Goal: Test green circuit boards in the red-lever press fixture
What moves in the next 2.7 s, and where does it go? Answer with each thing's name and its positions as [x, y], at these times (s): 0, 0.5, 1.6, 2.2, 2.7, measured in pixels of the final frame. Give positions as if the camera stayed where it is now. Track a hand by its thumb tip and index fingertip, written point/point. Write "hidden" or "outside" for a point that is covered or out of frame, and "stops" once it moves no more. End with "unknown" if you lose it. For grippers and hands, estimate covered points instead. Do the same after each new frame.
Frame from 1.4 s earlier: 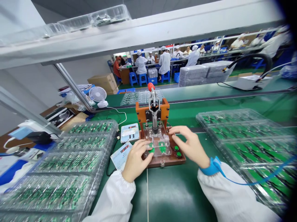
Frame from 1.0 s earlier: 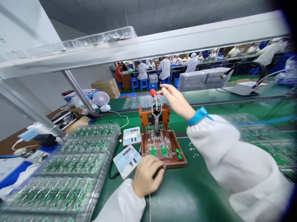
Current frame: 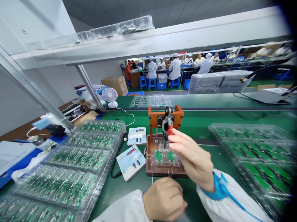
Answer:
left hand: [187, 205]/[182, 205] [138, 147]/[140, 147] [133, 164]/[137, 138] [131, 168]/[137, 140] [131, 168]/[138, 141]

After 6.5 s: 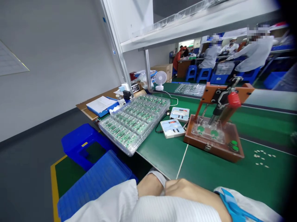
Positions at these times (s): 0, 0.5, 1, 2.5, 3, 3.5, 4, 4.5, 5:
gray and white face mask: hidden hidden hidden hidden [159, 154] [200, 150] [202, 159] [208, 156] [214, 157]
right hand: [171, 213]/[180, 209] [162, 189]/[159, 191] [159, 199]/[163, 202] unknown

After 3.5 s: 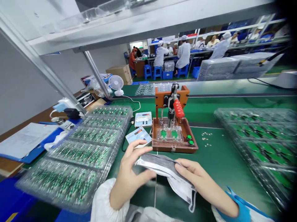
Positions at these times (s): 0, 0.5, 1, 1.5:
gray and white face mask: [166, 172] [171, 176] [175, 169] [179, 172]
left hand: [157, 168]/[152, 151] [162, 159]/[164, 161] [171, 167]/[167, 172] [165, 164]/[169, 166]
right hand: [173, 164]/[171, 175] [173, 184]/[166, 156] [173, 166]/[169, 153] [182, 160]/[182, 135]

